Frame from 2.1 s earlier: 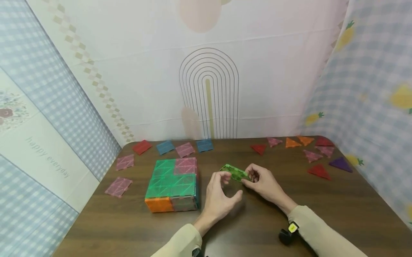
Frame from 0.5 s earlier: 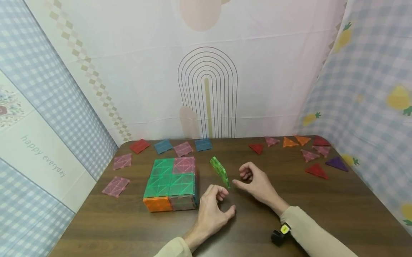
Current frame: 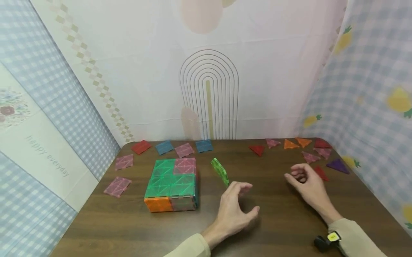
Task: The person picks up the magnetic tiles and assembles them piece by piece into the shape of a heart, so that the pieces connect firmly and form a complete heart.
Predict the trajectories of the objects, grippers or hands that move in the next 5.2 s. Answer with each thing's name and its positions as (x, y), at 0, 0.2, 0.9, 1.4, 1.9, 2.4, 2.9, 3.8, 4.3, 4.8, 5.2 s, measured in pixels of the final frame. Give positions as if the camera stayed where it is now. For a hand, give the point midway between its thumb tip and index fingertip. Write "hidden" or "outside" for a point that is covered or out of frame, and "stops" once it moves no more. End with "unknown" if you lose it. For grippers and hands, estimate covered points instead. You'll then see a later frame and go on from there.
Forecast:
red triangle tile: (257, 150) (257, 150) (257, 150) (257, 150) (259, 151) (261, 157) (263, 169) (264, 184) (265, 187) (265, 189) (261, 182)
red triangle tile: (321, 173) (321, 173) (321, 173) (321, 173) (321, 173) (321, 173) (321, 173) (316, 173) (314, 177) stops
left hand: (257, 197) (266, 188) (269, 160) (268, 158) (268, 158) (264, 162) (268, 174) (266, 177) (267, 183) stops
right hand: (290, 172) (311, 171) (323, 172) (321, 173) (321, 173) (322, 173) (321, 174) (317, 175) (313, 178) (313, 177) (309, 178)

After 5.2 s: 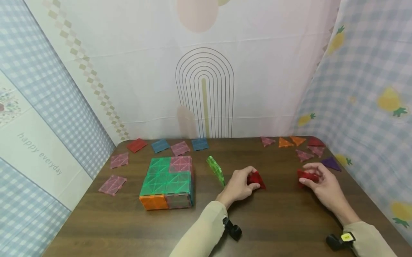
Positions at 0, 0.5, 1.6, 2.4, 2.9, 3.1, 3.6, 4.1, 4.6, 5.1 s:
red triangle tile: (308, 176) (289, 181) (266, 180) (266, 185) stops
purple triangle tile: (331, 163) (331, 163) (331, 163) (331, 163) (329, 164) (326, 169) (323, 175) (294, 184) (277, 188) (278, 188)
right hand: (302, 175) (288, 180) (270, 180) (304, 161) (329, 162) (323, 167) (317, 174) (292, 183) (278, 189) (278, 189)

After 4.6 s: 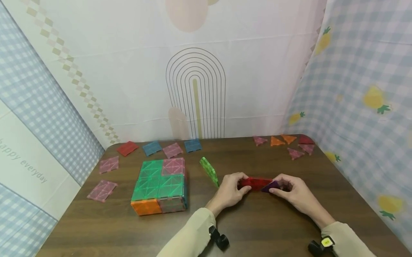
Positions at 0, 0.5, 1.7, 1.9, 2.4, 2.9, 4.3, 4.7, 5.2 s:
red triangle tile: (248, 183) (250, 184) (225, 163) (220, 161) stops
red triangle tile: (259, 183) (261, 184) (232, 165) (225, 162) stops
purple triangle tile: (271, 187) (272, 186) (239, 171) (232, 169) stops
left hand: (252, 184) (253, 184) (248, 203) (247, 202) (247, 202) (257, 194) (270, 150) stops
right hand: (271, 188) (271, 187) (239, 171) (232, 169) (230, 170) (243, 168) (293, 165) stops

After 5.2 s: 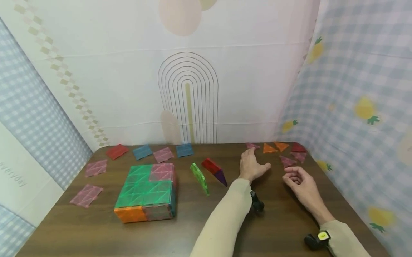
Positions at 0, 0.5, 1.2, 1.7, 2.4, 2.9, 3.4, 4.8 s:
pink triangle tile: (253, 147) (253, 151) (255, 183) (246, 206) (240, 206) stops
pink triangle tile: (287, 161) (287, 161) (287, 161) (287, 162) (285, 167) (284, 171) (282, 180) (253, 205)
left hand: (263, 155) (262, 159) (255, 189) (251, 206) (245, 205) stops
right hand: (285, 173) (285, 173) (286, 172) (291, 164) (285, 172) (285, 171) (282, 180) (272, 180)

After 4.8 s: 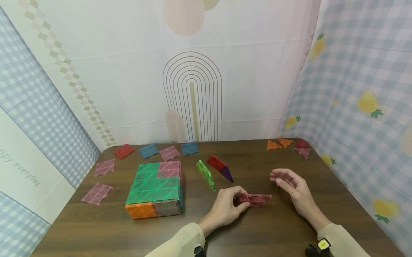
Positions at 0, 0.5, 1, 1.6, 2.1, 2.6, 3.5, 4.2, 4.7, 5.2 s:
pink triangle tile: (248, 199) (248, 199) (248, 200) (247, 200) (247, 200) (247, 200) (247, 198) (266, 188) (260, 172) (232, 160)
pink triangle tile: (259, 200) (259, 200) (260, 199) (259, 200) (259, 199) (259, 199) (258, 200) (278, 187) (268, 176) (239, 163)
pink triangle tile: (303, 152) (303, 152) (303, 152) (302, 160) (302, 169) (287, 186) (270, 201) (289, 189) (278, 182) (247, 169)
right hand: (277, 175) (299, 155) (306, 154) (300, 162) (300, 166) (286, 186) (272, 202) (290, 190) (277, 183) (247, 171)

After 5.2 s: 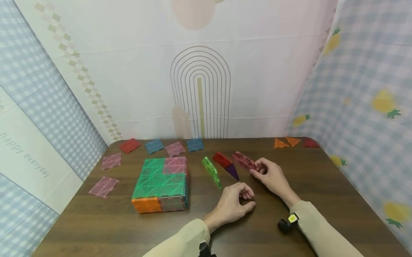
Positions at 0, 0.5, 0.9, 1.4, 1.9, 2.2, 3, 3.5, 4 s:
orange triangle tile: (280, 143) (280, 143) (280, 143) (280, 143) (280, 143) (280, 143) (280, 143) (281, 143) (285, 163)
left hand: (255, 200) (255, 200) (260, 198) (289, 165) (293, 155) (291, 155) (286, 153) (287, 153) (285, 172)
right hand: (254, 169) (250, 169) (264, 165) (300, 162) (302, 162) stops

